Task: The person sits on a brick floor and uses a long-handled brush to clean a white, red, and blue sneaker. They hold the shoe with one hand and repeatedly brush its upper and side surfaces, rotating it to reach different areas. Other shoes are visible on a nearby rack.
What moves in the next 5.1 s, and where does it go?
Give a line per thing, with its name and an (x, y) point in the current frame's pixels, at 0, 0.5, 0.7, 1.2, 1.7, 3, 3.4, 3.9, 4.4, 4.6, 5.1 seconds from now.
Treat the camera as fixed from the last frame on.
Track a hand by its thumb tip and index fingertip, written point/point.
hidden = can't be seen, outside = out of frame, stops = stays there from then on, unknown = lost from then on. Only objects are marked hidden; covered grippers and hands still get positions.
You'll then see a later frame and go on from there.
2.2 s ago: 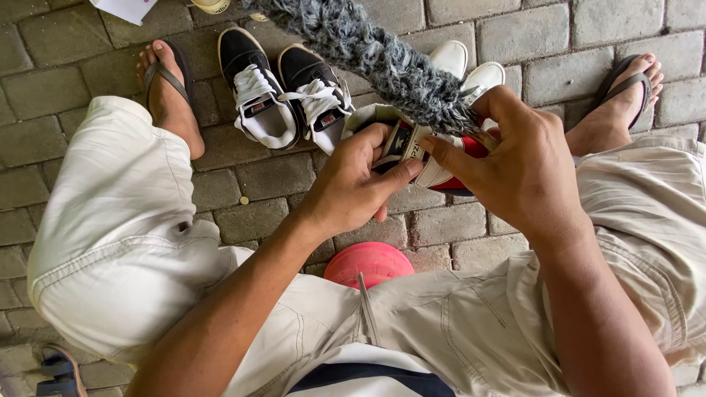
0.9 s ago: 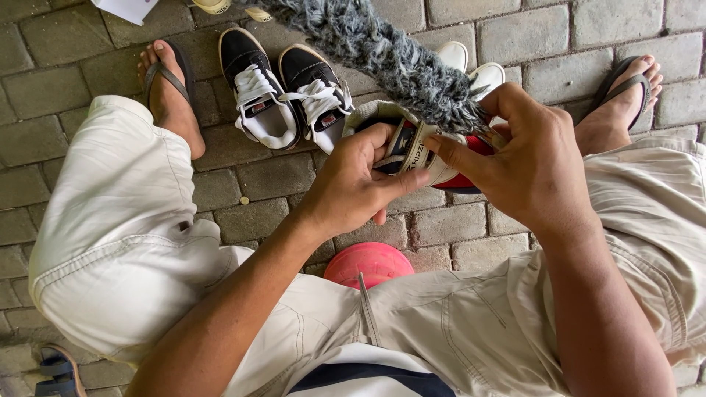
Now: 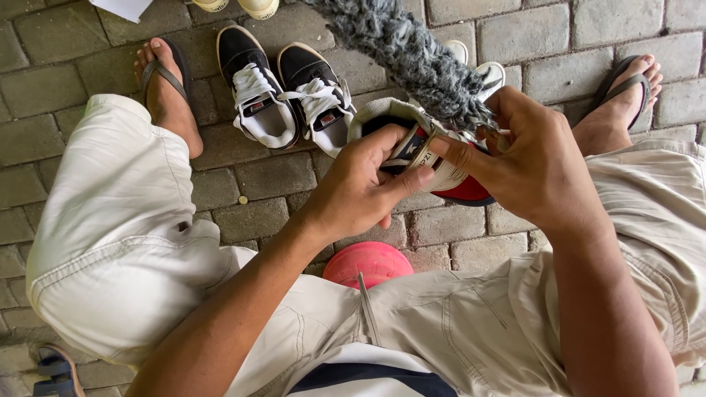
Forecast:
white, red and blue velcro sneaker: (430, 154) (436, 160) (421, 132) (386, 97) (371, 88) (327, 64) (362, 73) (383, 94) (380, 78) (386, 97) (392, 81)
gray fluffy duster with wooden handle: (414, 57) (431, 60) (471, 44) (407, 51) (422, 24) (399, 27) (422, 12) (399, 18) (352, 76) (394, 15) (345, 86)
left hand: (431, 170)/(435, 149) (426, 179)/(430, 151) (413, 155)/(408, 143) (378, 125)/(376, 101) (372, 114)/(362, 103) (357, 98)/(368, 92) (386, 121)/(389, 116) (399, 135)/(401, 122) (405, 145)/(375, 159) (408, 146)/(399, 136) (416, 160)/(387, 167)
right hand: (436, 140)/(477, 143) (442, 144)/(506, 144) (473, 109)/(521, 118) (466, 114)/(487, 130) (463, 82)/(498, 102) (460, 88)/(485, 116) (472, 73)/(508, 105) (465, 99)/(495, 128) (446, 137)/(493, 151) (470, 96)/(506, 123) (442, 140)/(506, 156)

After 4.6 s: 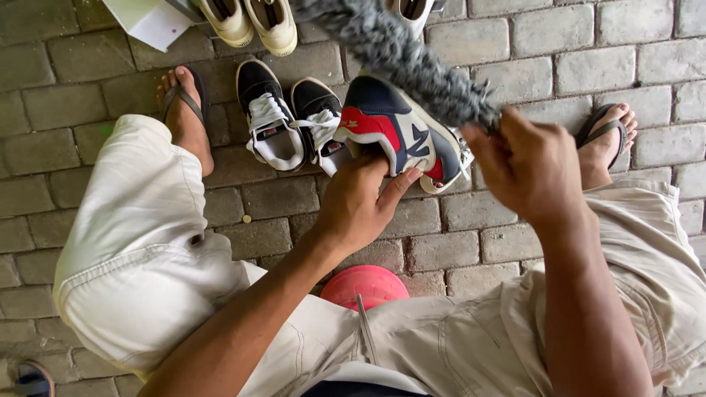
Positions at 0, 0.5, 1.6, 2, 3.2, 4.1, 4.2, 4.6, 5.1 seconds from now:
white, red and blue velcro sneaker: (397, 130) (402, 117) (388, 140) (392, 108) (390, 117) (354, 106) (350, 99) (355, 102) (383, 105)
gray fluffy duster with wooden handle: (406, 64) (362, 119) (372, 109) (372, 120) (358, 112) (430, 56) (417, 58) (396, 67) (369, 123)
left hand: (415, 173)/(406, 164) (421, 185)/(394, 191) (410, 168)/(385, 177) (404, 165)/(397, 168) (363, 131)/(376, 140) (368, 132)/(377, 146) (369, 134)/(372, 127) (370, 136)/(367, 115) (387, 154)/(387, 156)
right hand: (469, 133)/(500, 157) (445, 169)/(501, 185) (452, 157)/(492, 182) (454, 174)/(491, 196) (435, 171)/(472, 194) (469, 118)/(504, 146) (464, 137)/(497, 166) (461, 145)/(500, 168) (449, 175)/(493, 195)

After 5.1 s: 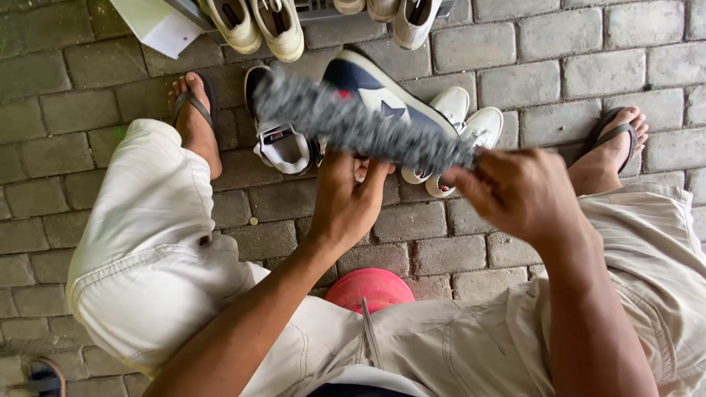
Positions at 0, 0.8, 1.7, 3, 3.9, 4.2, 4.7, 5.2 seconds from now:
white, red and blue velcro sneaker: (384, 110) (406, 155) (404, 142) (393, 148) (388, 137) (401, 125) (401, 139) (419, 138)
gray fluffy duster with wooden handle: (370, 128) (399, 86) (440, 74) (406, 86) (371, 96) (474, 48) (406, 68) (464, 52)
left hand: (388, 158)/(388, 160) (411, 164)/(405, 142) (413, 183)/(397, 139) (417, 190)/(396, 169) (382, 153)/(373, 185) (391, 163)/(390, 175) (402, 169)/(379, 196) (414, 192)/(376, 207)
right hand: (450, 178)/(495, 199) (465, 147)/(503, 178) (449, 147)/(489, 183) (463, 140)/(516, 171) (452, 160)/(494, 196) (488, 106)/(522, 149) (466, 139)/(497, 170) (487, 101)/(528, 148)

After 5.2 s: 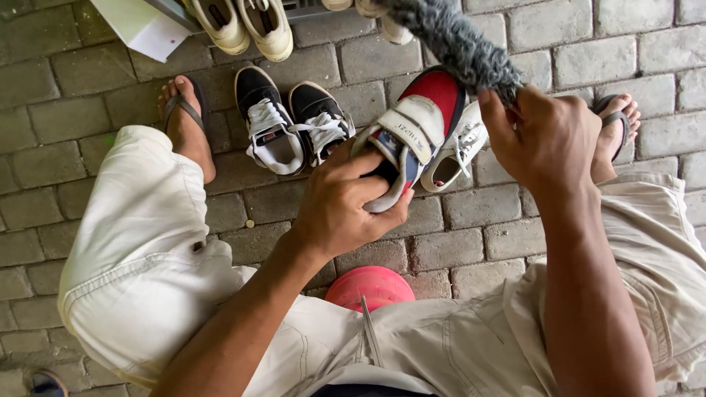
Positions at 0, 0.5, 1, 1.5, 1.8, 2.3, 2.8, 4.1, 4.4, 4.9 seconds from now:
white, red and blue velcro sneaker: (413, 132) (435, 143) (413, 117) (358, 125) (346, 112) (341, 108) (330, 104) (382, 113) (384, 142) (372, 111)
gray fluffy duster with wooden handle: (458, 44) (527, 28) (540, 48) (364, 72) (407, 49) (341, 97) (395, 53) (350, 139) (389, 74) (363, 133)
left hand: (409, 187)/(372, 203) (417, 194)/(391, 208) (385, 171)/(373, 163) (346, 128)/(355, 147) (330, 120)/(340, 135) (332, 116)/(337, 123) (365, 128)/(361, 120) (404, 180)/(382, 178) (403, 170)/(395, 161) (398, 168)/(383, 168)
right hand: (482, 94)/(524, 140) (520, 74)/(534, 148) (474, 110)/(528, 161) (441, 147)/(450, 169) (453, 115)/(466, 137) (426, 149)/(445, 160) (455, 109)/(484, 134) (450, 167)/(497, 183) (474, 138)/(505, 171) (445, 168)/(485, 184)

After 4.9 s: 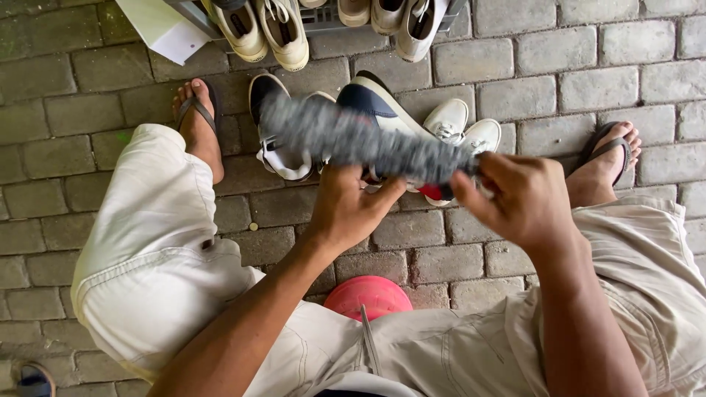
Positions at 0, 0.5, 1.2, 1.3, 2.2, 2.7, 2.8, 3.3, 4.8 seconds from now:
white, red and blue velcro sneaker: (386, 124) (379, 130) (371, 123) (381, 126) (409, 156) (415, 175) (418, 170) (416, 185) (418, 194)
gray fluffy duster with wooden handle: (375, 143) (425, 89) (379, 116) (417, 75) (387, 106) (405, 106) (443, 73) (386, 114) (383, 91)
left hand: (408, 178)/(394, 178) (412, 157)/(390, 140) (403, 163)/(391, 154) (407, 161)/(396, 153) (424, 168)/(404, 187) (434, 180)/(407, 194) (438, 186)/(408, 198) (431, 199)/(393, 209) (444, 214)/(417, 211)
right hand: (453, 181)/(490, 198) (464, 135)/(494, 162) (450, 161)/(494, 192) (462, 129)/(502, 170) (465, 167)/(504, 199) (469, 158)/(513, 184) (487, 136)/(526, 170) (458, 177)/(501, 200) (447, 164)/(477, 197)

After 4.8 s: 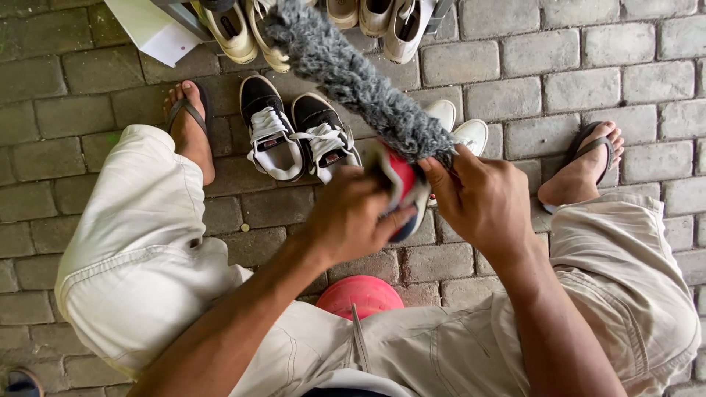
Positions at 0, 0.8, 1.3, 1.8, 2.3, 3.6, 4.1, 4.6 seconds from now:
white, red and blue velcro sneaker: (399, 187) (395, 211) (374, 232) (308, 230) (309, 132) (340, 133) (330, 135) (314, 143)
gray fluffy duster with wooden handle: (364, 88) (415, 105) (408, 148) (325, 166) (355, 96) (315, 76) (309, 68) (293, 75)
left hand: (424, 206)/(399, 205) (401, 249)/(381, 239) (387, 270)/(368, 252) (323, 241)/(303, 236) (349, 141)/(332, 155) (348, 118)/(359, 132) (350, 95)/(339, 137) (321, 110)/(331, 145)
right hand: (427, 159)/(457, 191) (440, 202)/(474, 244) (430, 266)/(469, 320) (397, 254)/(447, 285) (405, 197)/(447, 240) (349, 315)/(355, 334) unknown

